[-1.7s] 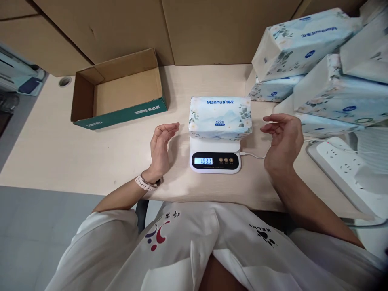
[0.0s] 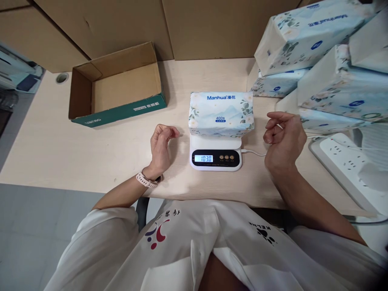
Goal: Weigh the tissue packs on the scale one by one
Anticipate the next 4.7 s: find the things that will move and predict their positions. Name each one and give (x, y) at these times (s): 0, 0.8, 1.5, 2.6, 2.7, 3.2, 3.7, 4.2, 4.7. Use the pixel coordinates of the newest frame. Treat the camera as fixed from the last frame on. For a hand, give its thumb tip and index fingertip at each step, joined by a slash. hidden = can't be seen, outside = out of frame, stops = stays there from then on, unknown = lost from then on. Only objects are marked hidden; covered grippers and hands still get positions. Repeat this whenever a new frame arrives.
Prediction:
floral Manhua tissue pack: (221, 113) (221, 113) (221, 113) (113, 90) (114, 91) (98, 81) (98, 74) stops
floral Manhua tissue pack: (308, 36) (308, 36) (308, 36) (308, 36) (308, 36) (308, 36) (308, 36) (310, 34) (242, 61)
left hand: (170, 125)/(168, 137) (173, 127)/(180, 126) (174, 127)/(182, 119) (114, 93)/(90, 79) (121, 99)/(98, 78) (109, 90)/(103, 69) (200, 41)/outside (272, 73)/(293, 10) (221, 94)/(225, 41)
right hand: (298, 113)/(266, 117) (296, 113)/(263, 119) (292, 114)/(262, 118) (137, 98)/(147, 98) (139, 104)/(151, 107) (143, 105)/(155, 108) (160, 113)/(155, 101) (235, 138)/(228, 131) (276, 120)/(275, 98)

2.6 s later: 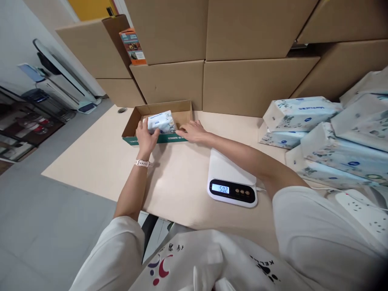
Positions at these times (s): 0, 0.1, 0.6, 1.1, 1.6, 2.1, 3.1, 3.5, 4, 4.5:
floral Manhua tissue pack: (161, 123) (160, 124) (150, 116) (149, 112) stops
floral Manhua tissue pack: (298, 114) (298, 114) (298, 114) (298, 114) (306, 112) (258, 121) (242, 155) stops
left hand: (161, 125)/(148, 115) (163, 129)/(153, 114) (154, 122)/(155, 109) (228, 106)/(228, 82) (280, 130)/(291, 97) (241, 139)/(245, 108) (203, 139)/(206, 134) (197, 148)/(202, 148) stops
right hand: (175, 131)/(180, 131) (175, 134)/(181, 138) (178, 136)/(184, 139) (192, 143)/(189, 135) (252, 173)/(246, 167) (287, 164)/(285, 148) (291, 167)/(281, 150) (303, 163)/(283, 156) (308, 163)/(283, 156) (308, 162)/(278, 159)

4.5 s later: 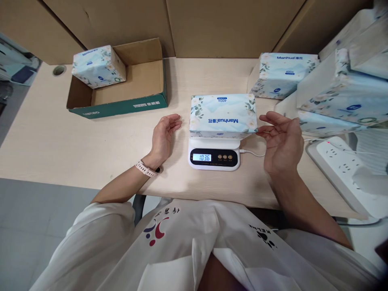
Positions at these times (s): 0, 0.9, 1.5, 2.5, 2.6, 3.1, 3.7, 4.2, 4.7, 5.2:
floral Manhua tissue pack: (223, 116) (223, 116) (229, 118) (132, 49) (134, 65) (135, 62) (135, 59) stops
floral Manhua tissue pack: (283, 76) (283, 76) (283, 76) (283, 76) (283, 76) (283, 76) (283, 77) (279, 71) (259, 81) (220, 101)
left hand: (168, 116)/(177, 117) (170, 117)/(177, 118) (227, 154)/(240, 90) (123, 53)/(110, 38) (133, 73)/(122, 56) (136, 72)/(130, 50) (233, 76)/(227, 66) (255, 95)/(265, 58) unknown
right hand: (301, 114)/(266, 115) (295, 114)/(262, 119) (287, 124)/(264, 117) unknown

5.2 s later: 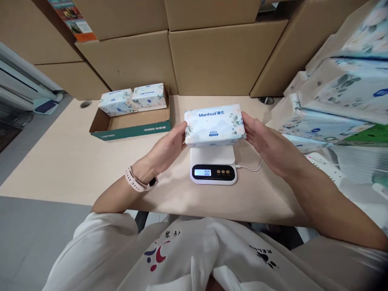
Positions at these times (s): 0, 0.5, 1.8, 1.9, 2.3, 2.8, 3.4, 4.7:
floral Manhua tissue pack: (214, 124) (216, 135) (216, 135) (216, 135) (216, 135) (216, 135) (216, 135) (206, 130)
left hand: (192, 116)/(206, 119) (180, 133)/(186, 128) (176, 139)/(185, 137) (176, 139)/(185, 137) (177, 139)/(186, 137) (178, 140)/(187, 139) (179, 141)/(187, 142) (185, 150)/(186, 127)
right hand: (250, 112)/(228, 111) (259, 137)/(248, 128) (271, 140)/(248, 139) (271, 140)/(248, 139) (270, 141)/(247, 140) (269, 141)/(246, 141) (267, 142)/(245, 141) (225, 145)/(229, 122)

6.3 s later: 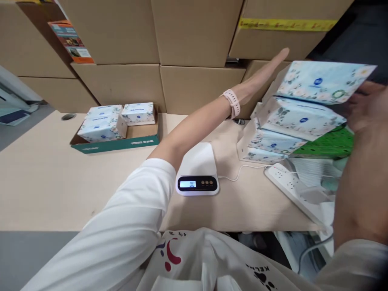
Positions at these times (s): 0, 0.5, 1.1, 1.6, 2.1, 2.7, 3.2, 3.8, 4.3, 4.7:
floral Manhua tissue pack: (321, 82) (297, 69) (197, 153) stops

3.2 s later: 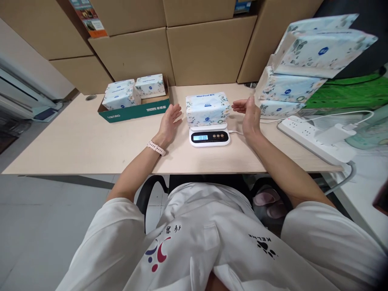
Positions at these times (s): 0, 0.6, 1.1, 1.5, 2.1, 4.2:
floral Manhua tissue pack: (207, 109) (207, 109) (207, 109) (207, 109) (208, 109) (153, 88)
floral Manhua tissue pack: (321, 53) (321, 53) (321, 53) (321, 53) (321, 53) (278, 54)
left hand: (170, 102)/(181, 104) (175, 102)/(178, 117) (175, 103)/(180, 117) (176, 101)/(182, 116) (178, 104)/(185, 112) unknown
right hand: (259, 93)/(231, 104) (254, 94)/(231, 104) (253, 93)/(230, 105) (251, 93)/(229, 105) (250, 93)/(226, 104) (312, 54)/(319, 26)

